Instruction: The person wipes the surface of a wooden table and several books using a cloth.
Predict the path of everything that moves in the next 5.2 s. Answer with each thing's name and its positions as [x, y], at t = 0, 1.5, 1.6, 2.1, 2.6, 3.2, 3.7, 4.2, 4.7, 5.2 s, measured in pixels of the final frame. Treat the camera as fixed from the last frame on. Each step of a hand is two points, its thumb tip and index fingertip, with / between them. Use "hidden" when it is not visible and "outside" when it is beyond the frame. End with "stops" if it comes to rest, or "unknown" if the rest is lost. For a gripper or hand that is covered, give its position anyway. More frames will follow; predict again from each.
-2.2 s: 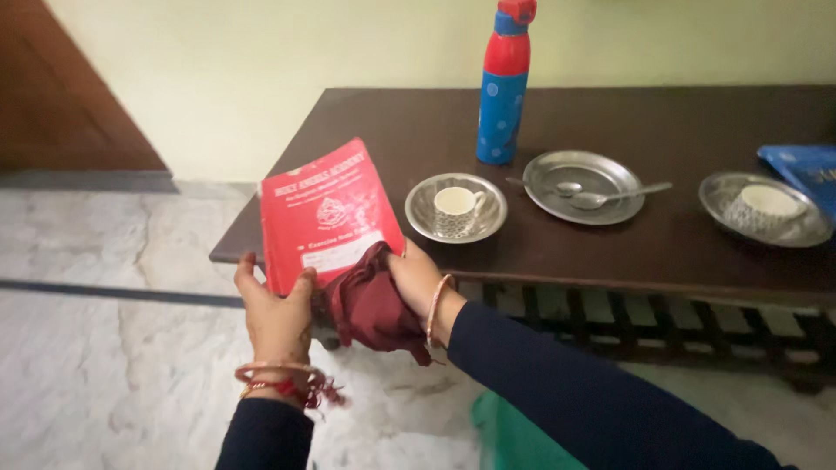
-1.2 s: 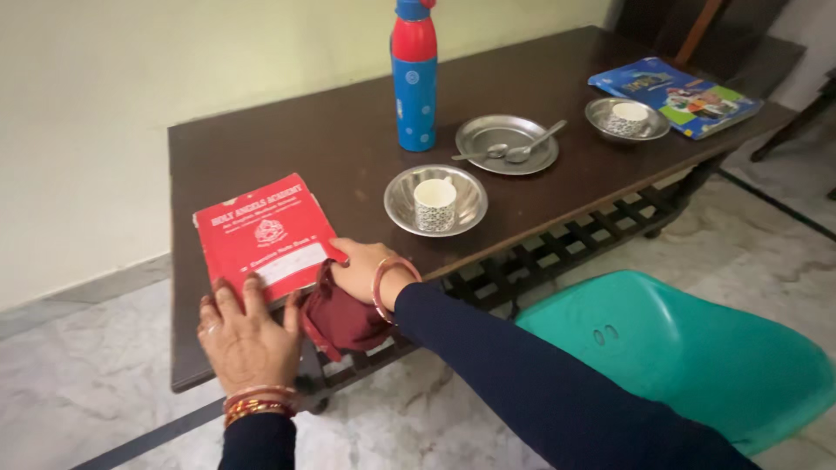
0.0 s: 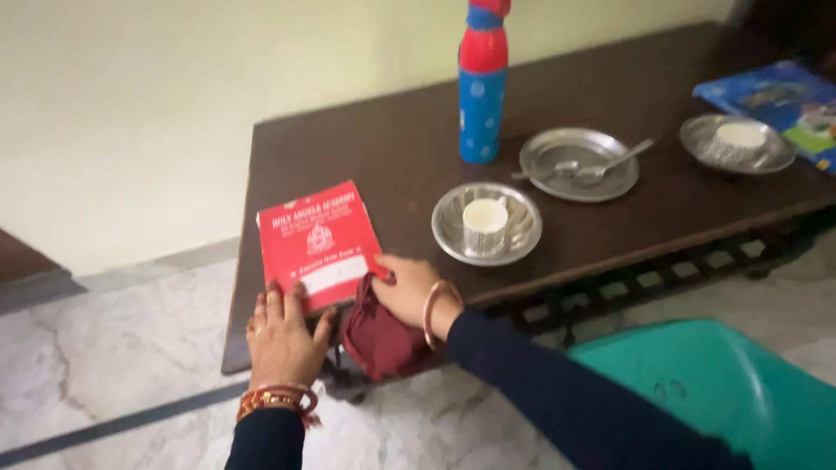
red exercise notebook: [320, 243] [309, 254] [307, 256] [304, 262] [320, 256] [325, 251] [314, 248] [314, 246] [301, 243] [305, 252]
maroon cloth: [379, 337] [349, 407] [349, 414] [377, 421] [396, 412] [389, 406] [344, 392] [346, 372] [386, 317] [351, 389]
left hand: [333, 311]/[296, 284] [310, 310]/[277, 280] [305, 314]/[276, 284] [301, 322]/[272, 293] [300, 334]/[263, 287] [247, 309]/[257, 296] [247, 312]/[249, 299] [267, 321]/[253, 300] [265, 328]/[253, 303] [265, 336]/[268, 308]
right hand: [374, 281]/[378, 257] [341, 342]/[336, 317] [340, 350]/[335, 323] [374, 360]/[364, 343] [372, 332]/[390, 319] [368, 338]/[382, 307] [333, 319]/[340, 310] [332, 302]/[341, 299] [329, 287]/[333, 291] [342, 308]/[357, 296]

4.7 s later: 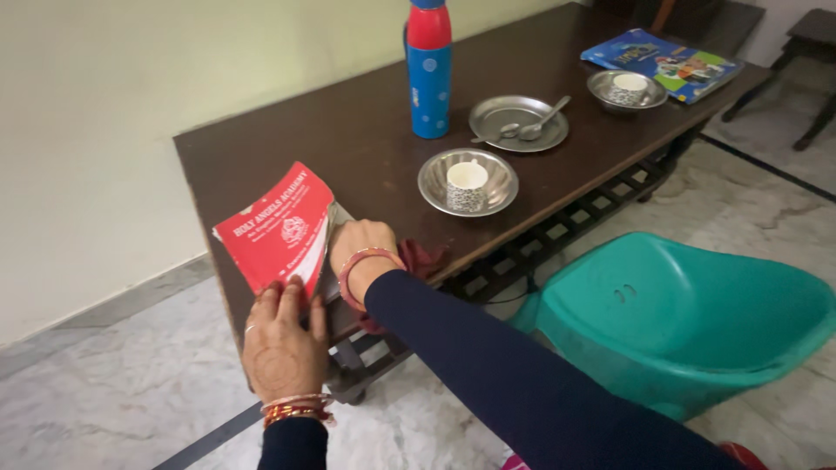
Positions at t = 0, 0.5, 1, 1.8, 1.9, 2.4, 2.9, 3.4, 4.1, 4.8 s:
maroon cloth: [411, 265] [416, 326] [393, 334] [545, 319] [562, 316] [658, 292] [691, 289] [703, 305] [696, 313] [707, 287]
small green crayon: hidden hidden [332, 278] [326, 149] [325, 134] stops
left hand: [315, 299]/[292, 281] [320, 304]/[314, 277] [321, 309]/[313, 284] [381, 295]/[387, 246] [441, 286]/[443, 253] [578, 295]/[540, 272] [664, 305]/[624, 297] [726, 340]/[670, 310] [737, 348]/[688, 336] [612, 251]/[592, 242]
right hand: [350, 254]/[352, 258] [385, 256]/[391, 245] [343, 281]/[343, 268] [497, 262]/[498, 261] [516, 263]/[516, 263] [615, 277]/[602, 269] [655, 276]/[647, 272] [678, 296]/[654, 287] [673, 306]/[671, 303] [675, 257]/[666, 244]

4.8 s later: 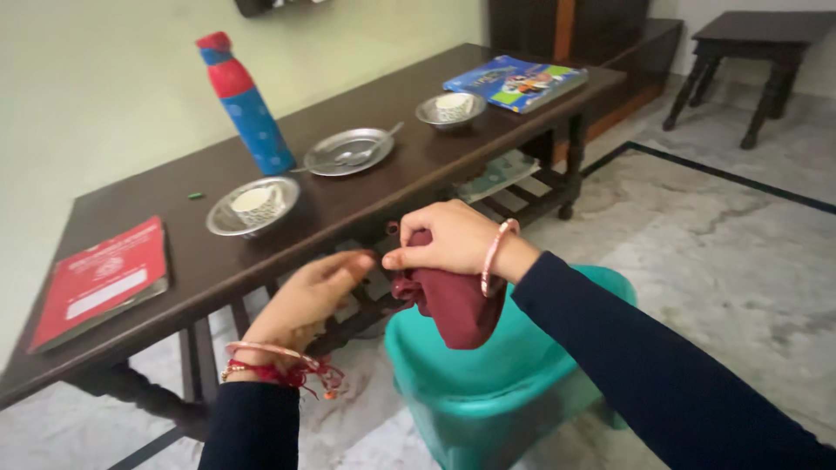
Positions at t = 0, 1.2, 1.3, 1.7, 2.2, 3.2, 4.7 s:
maroon cloth: [453, 300] [284, 249] [283, 252] [313, 262] [342, 235] [352, 238] [383, 230]
steel bowl with patterned cup: [253, 206] [235, 202] [231, 203] [192, 215] stops
steel plate with two spoons: [349, 151] [349, 151] [349, 151] [349, 151] [328, 142] [327, 149] [333, 158]
left hand: [362, 269]/[369, 262] [135, 253]/[183, 244] [136, 252]/[182, 243] [216, 246]/[230, 232] [313, 245]/[289, 204] [324, 245]/[292, 200] [362, 234]/[332, 200]
right hand: [389, 266]/[411, 255] [248, 209]/[266, 188] [245, 210]/[262, 189] [281, 210]/[285, 195] [323, 186]/[324, 146] [327, 188]/[328, 173] [365, 183]/[373, 179]

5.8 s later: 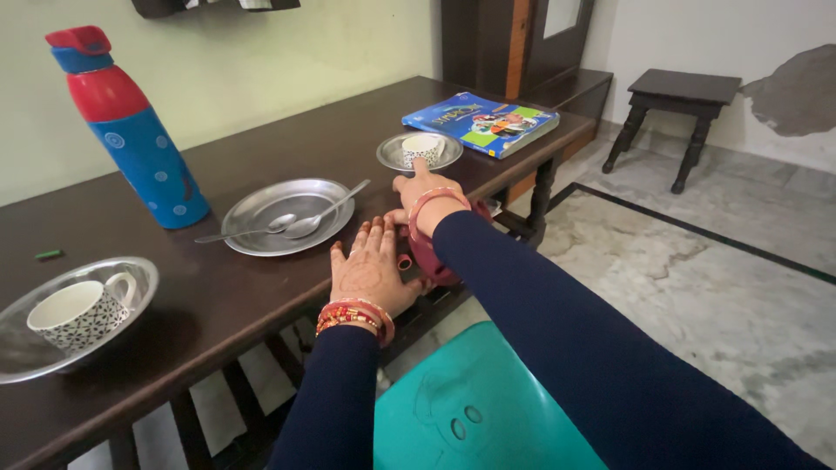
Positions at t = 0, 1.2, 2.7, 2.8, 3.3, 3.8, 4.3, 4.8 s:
maroon cloth: [435, 261] [448, 324] [266, 278] [260, 272] [248, 266] [268, 268] [304, 300] [291, 423]
left hand: [424, 286]/[385, 214] [385, 308]/[359, 254] [129, 243]/[120, 247] [124, 240]/[117, 247] [125, 236]/[128, 245] [167, 250]/[164, 236] [120, 283]/[139, 266] [34, 406]/outside
right hand: [394, 222]/[401, 190] [413, 272]/[403, 257] [167, 285]/[158, 257] [168, 278]/[157, 244] [150, 269]/[150, 240] [175, 282]/[181, 261] [205, 298]/[210, 286] [232, 341]/[232, 326]

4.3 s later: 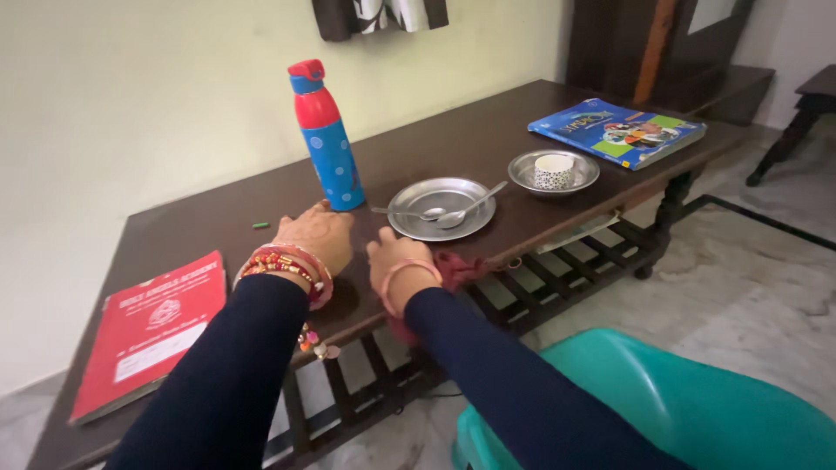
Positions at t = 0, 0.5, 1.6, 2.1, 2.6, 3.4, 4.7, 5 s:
maroon cloth: [447, 277] [437, 368] [414, 348] [443, 348] [567, 308] [561, 271] [565, 257] [568, 261]
steel bowl with patterned cup: [276, 267] [276, 267] [316, 252] [327, 255] stops
left hand: [338, 243]/[344, 233] [299, 313]/[268, 272] [341, 304]/[302, 273] [368, 312]/[318, 264] [504, 302]/[483, 253] [541, 292]/[508, 232] [455, 246]/[451, 242] [456, 254]/[450, 236]
right hand: [379, 263]/[379, 255] [402, 297]/[401, 287] [370, 319]/[390, 299] [405, 305]/[399, 287] [552, 239]/[549, 231] [554, 217]/[549, 195] [503, 242]/[502, 225] [503, 238]/[505, 224]

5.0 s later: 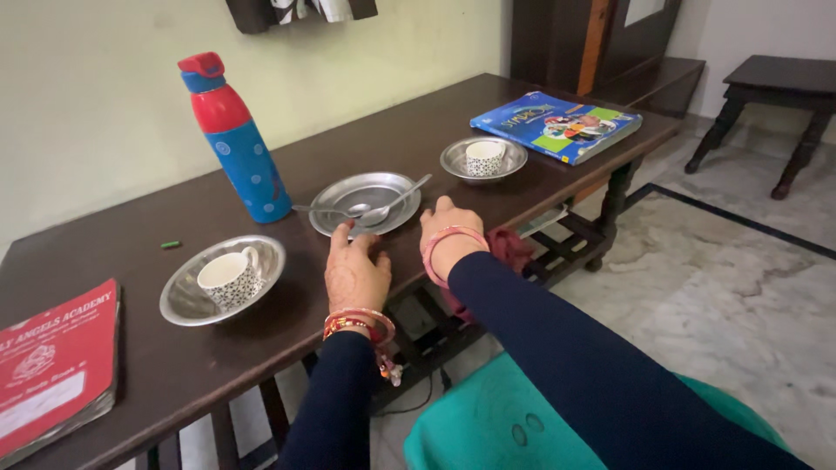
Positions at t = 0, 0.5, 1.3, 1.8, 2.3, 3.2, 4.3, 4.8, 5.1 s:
maroon cloth: [502, 257] [464, 321] outside outside [466, 422] [564, 436] [462, 453] outside outside
left hand: [382, 258]/[376, 239] [401, 283]/[397, 273] [454, 434]/[434, 394] [433, 432]/[425, 404] [433, 428]/[417, 394] [423, 440]/[425, 404] [411, 397]/[417, 396] [323, 425]/[336, 395] outside/[290, 459]
right hand: [434, 238]/[437, 222] [448, 252]/[435, 236] [496, 439]/[487, 429] outside [486, 453]/[450, 421] [536, 431]/[522, 401] [436, 414]/[454, 411] [360, 387]/[367, 383] outside

